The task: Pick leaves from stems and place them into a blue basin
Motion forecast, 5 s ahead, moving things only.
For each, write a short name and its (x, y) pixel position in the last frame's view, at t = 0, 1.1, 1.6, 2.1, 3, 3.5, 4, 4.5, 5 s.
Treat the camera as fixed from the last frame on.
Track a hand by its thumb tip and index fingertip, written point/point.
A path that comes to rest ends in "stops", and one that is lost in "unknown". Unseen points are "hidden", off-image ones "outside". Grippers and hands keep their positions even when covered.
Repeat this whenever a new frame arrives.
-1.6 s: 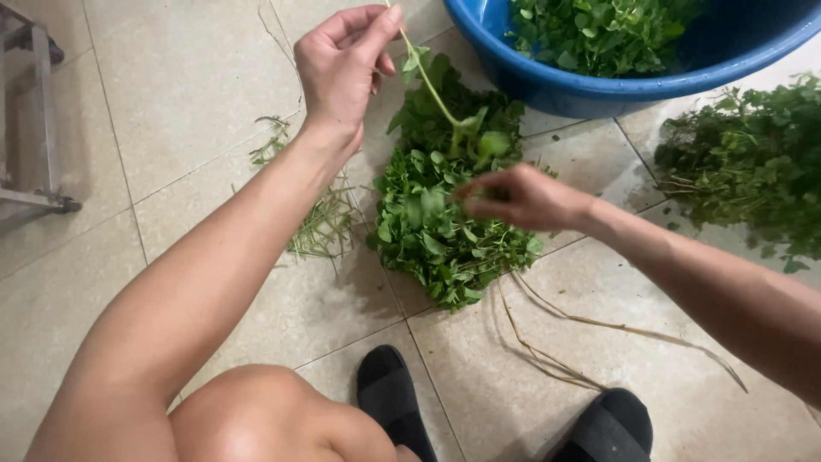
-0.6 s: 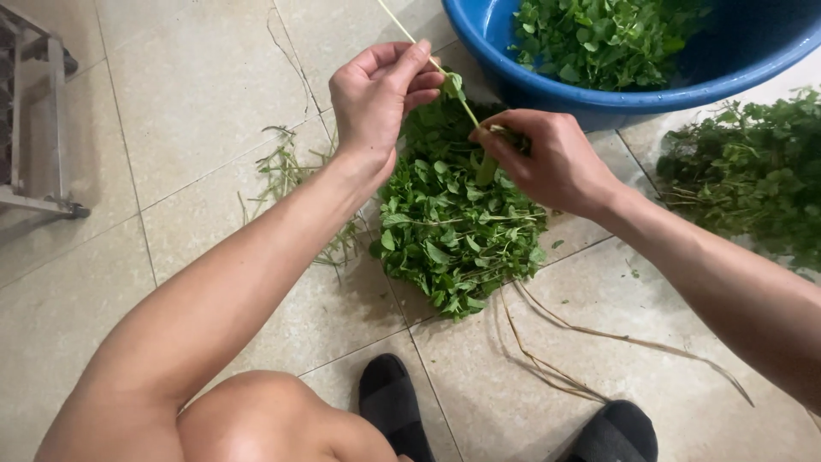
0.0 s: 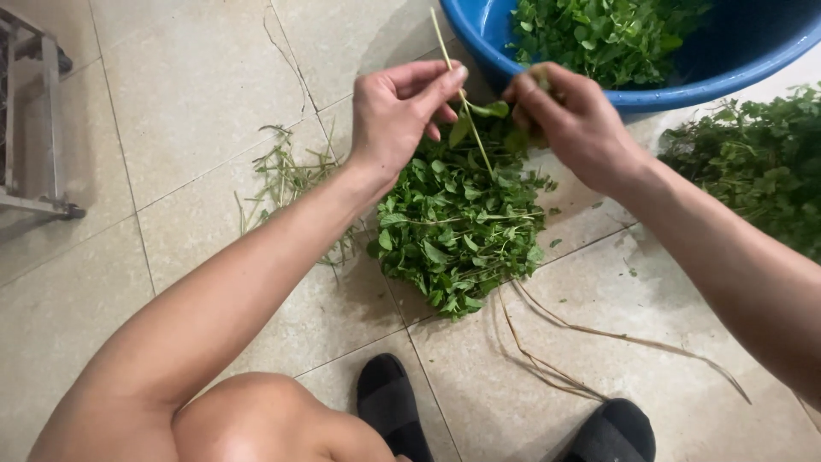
long leafy herb stem: (463, 99) (470, 119) hidden hidden hidden hidden hidden hidden hidden
leafy herb sprig: hidden hidden hidden hidden (485, 137) (499, 156) (493, 150) (457, 145) (465, 128)
handful of picked herb leaves: (529, 113) (510, 126) (551, 138) (562, 143) (547, 128) (556, 125) (523, 143) (581, 103) (515, 150)
left hand: (459, 79)/(457, 67) (478, 99)/(471, 96) (328, 125)/(322, 110) (448, 234)/(452, 229) (453, 176)/(453, 169) (446, 178)/(439, 176) (483, 169)/(490, 158) (459, 152)/(457, 156) (478, 133)/(472, 128)
right hand: (522, 91)/(510, 106) (479, 129)/(489, 147) (543, 105)/(541, 117) (538, 127)/(524, 132) (515, 118)/(509, 108) (520, 108)/(517, 130) (485, 164)/(487, 169) (561, 77)/(555, 94) (488, 154)/(483, 168)

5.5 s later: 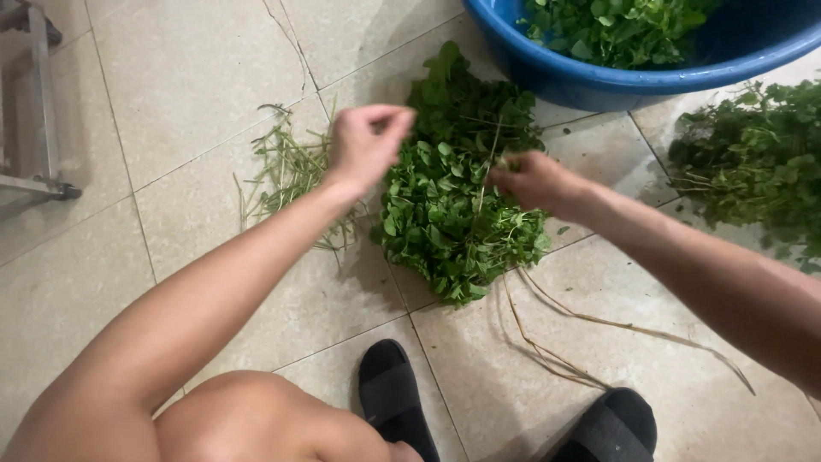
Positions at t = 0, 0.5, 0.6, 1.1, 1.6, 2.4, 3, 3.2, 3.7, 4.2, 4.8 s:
long leafy herb stem: (486, 180) (471, 163) (467, 155) (473, 135) (484, 121) (473, 125) (472, 121) (465, 142) (450, 133) (471, 103) (467, 106)
handful of picked herb leaves: (509, 168) (491, 182) (489, 178) (499, 160) (520, 118) (517, 118) (506, 122) (530, 112) (500, 165) (509, 126) (511, 126)
left hand: (412, 118)/(412, 115) (424, 159)/(420, 158) (450, 168)/(444, 163) (467, 150)/(464, 144) (478, 147)/(478, 145) (478, 103)/(470, 90) (472, 87)/(461, 87) (457, 86)/(449, 85) (423, 48)/(418, 50) (482, 103)/(473, 91) (479, 95)/(468, 92)
right hand: (485, 181)/(496, 195) (465, 200)/(484, 212) (462, 189)/(474, 195) (472, 174)/(465, 172) (478, 120)/(480, 119) (486, 117)/(483, 132) (481, 123)/(478, 129) (501, 116)/(490, 126) (467, 180)/(463, 191) (488, 141)/(490, 144) (477, 143)/(475, 148)

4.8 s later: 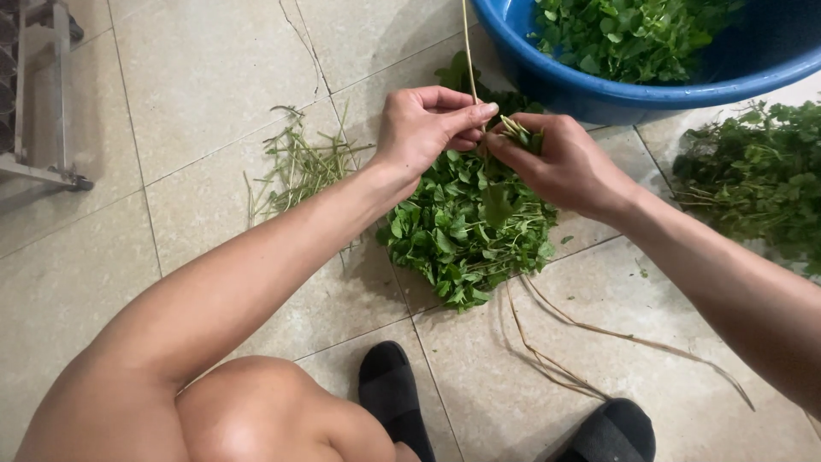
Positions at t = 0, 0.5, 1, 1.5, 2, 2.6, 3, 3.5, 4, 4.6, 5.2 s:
long leafy herb stem: (480, 115) (471, 92) (465, 87) (437, 66) hidden hidden hidden hidden hidden hidden hidden
handful of picked herb leaves: (522, 136) (545, 116) (536, 124) (548, 115) hidden hidden hidden hidden hidden hidden hidden
short leafy herb sprig: hidden hidden hidden hidden hidden (511, 160) (500, 145) (497, 150) (495, 133) (494, 146) (490, 141)
left hand: (492, 105)/(481, 102) (485, 95)/(482, 88) (480, 97)/(474, 87) (454, 72)/(454, 59) (271, 150)/(246, 147) (436, 156)/(441, 149) (488, 160)/(493, 149) (494, 152)/(497, 138) (498, 124)/(488, 118) (491, 137)/(489, 123) (482, 126)/(479, 121)
right hand: (488, 152)/(486, 156) (535, 107)/(519, 125) (511, 138)/(498, 141) (535, 113)/(520, 122) (577, 33)/(580, 28) (523, 162)/(531, 160) (519, 143)/(521, 138) (496, 143)/(495, 138) (512, 133)/(498, 141) (484, 135)/(480, 146) (490, 130)/(484, 142)

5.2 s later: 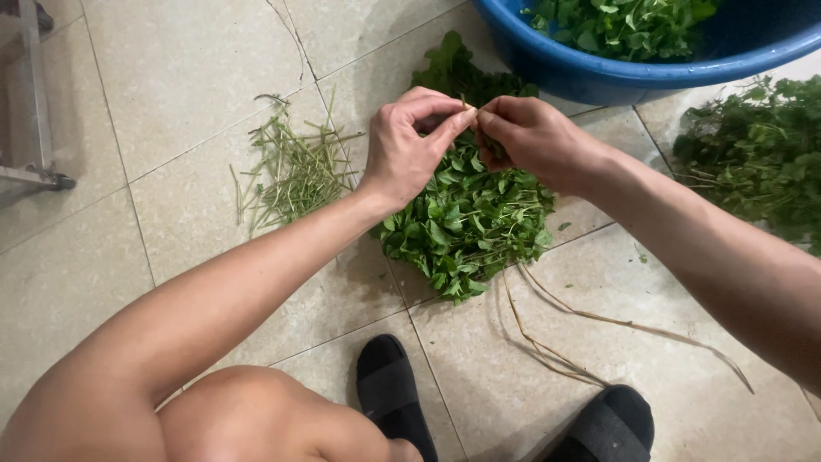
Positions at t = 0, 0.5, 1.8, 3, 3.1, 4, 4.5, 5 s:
small bunch of picked herb leaves: hidden hidden hidden hidden hidden hidden (555, 95) (543, 114)
left hand: (470, 113)/(468, 107) (480, 104)/(479, 106) (453, 96)/(446, 89) (444, 83)/(449, 79) (436, 76)/(440, 72) (324, 186)/(318, 186) (412, 123)/(423, 119) (477, 144)/(483, 127)
right hand: (480, 117)/(474, 130) (491, 107)/(484, 118) (467, 137)/(466, 129) (471, 140)/(451, 152) (478, 133)/(461, 149) (528, 129)/(527, 128) (519, 99)/(526, 95) (502, 89)/(495, 108)

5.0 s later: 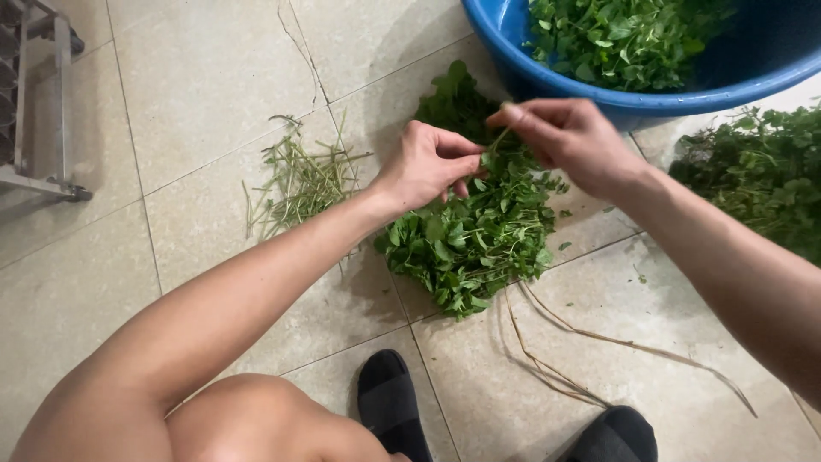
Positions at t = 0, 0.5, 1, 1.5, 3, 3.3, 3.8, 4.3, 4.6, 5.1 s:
leafy herb sprig: (493, 149) (492, 149) (455, 146) (461, 128) hidden hidden hidden hidden hidden hidden
small bunch of picked herb leaves: (545, 139) (545, 137) (523, 158) (517, 155) (537, 146) (550, 122) (577, 83) (568, 90) (554, 108) (547, 115)
leafy herb sprig: hidden hidden hidden hidden hidden (506, 134) (514, 122) (515, 116) (502, 126) (499, 129)
left hand: (483, 165)/(489, 150) (483, 165)/(485, 155) (458, 121)/(450, 116) (438, 89)/(437, 94) (289, 161)/(282, 147) (387, 134)/(398, 121) (490, 131)/(491, 127) (510, 131)/(511, 115) (495, 133)/(499, 119) (493, 134)/(500, 128)
right hand: (507, 116)/(500, 133) (501, 157)/(508, 156) (494, 162)/(481, 170) (481, 156)/(475, 170) (520, 149)/(532, 152) (529, 128)/(534, 124) (533, 78)/(535, 86) (521, 71)/(518, 88) (501, 122)/(503, 120) (498, 136)/(504, 135)

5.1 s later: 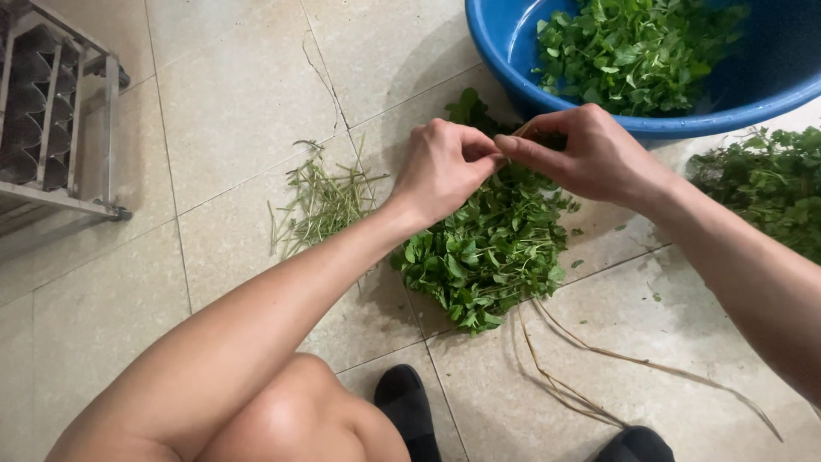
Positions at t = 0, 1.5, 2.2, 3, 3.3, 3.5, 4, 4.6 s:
small bunch of picked herb leaves: (549, 141) (509, 146) (482, 132) (516, 157) (520, 163) (535, 158) (534, 146) (535, 142)
leafy herb sprig: (504, 154) (483, 140) (443, 125) hidden hidden hidden hidden hidden
leafy herb sprig: hidden hidden hidden (470, 157) (477, 179) (490, 159) (481, 138) (456, 163)
left hand: (499, 158)/(505, 153) (481, 140)/(479, 138) (448, 129)/(443, 127) (393, 177)/(394, 169) (458, 192)/(472, 173) (466, 177)/(474, 175) (476, 162)/(480, 157) (463, 165)/(463, 169)
right hand: (503, 160)/(510, 159) (488, 142)/(491, 162) (466, 133)/(478, 154) (495, 171)/(504, 168) (492, 187)/(504, 199) (498, 126)/(505, 158) (496, 111)/(475, 103) (511, 152)/(513, 165)

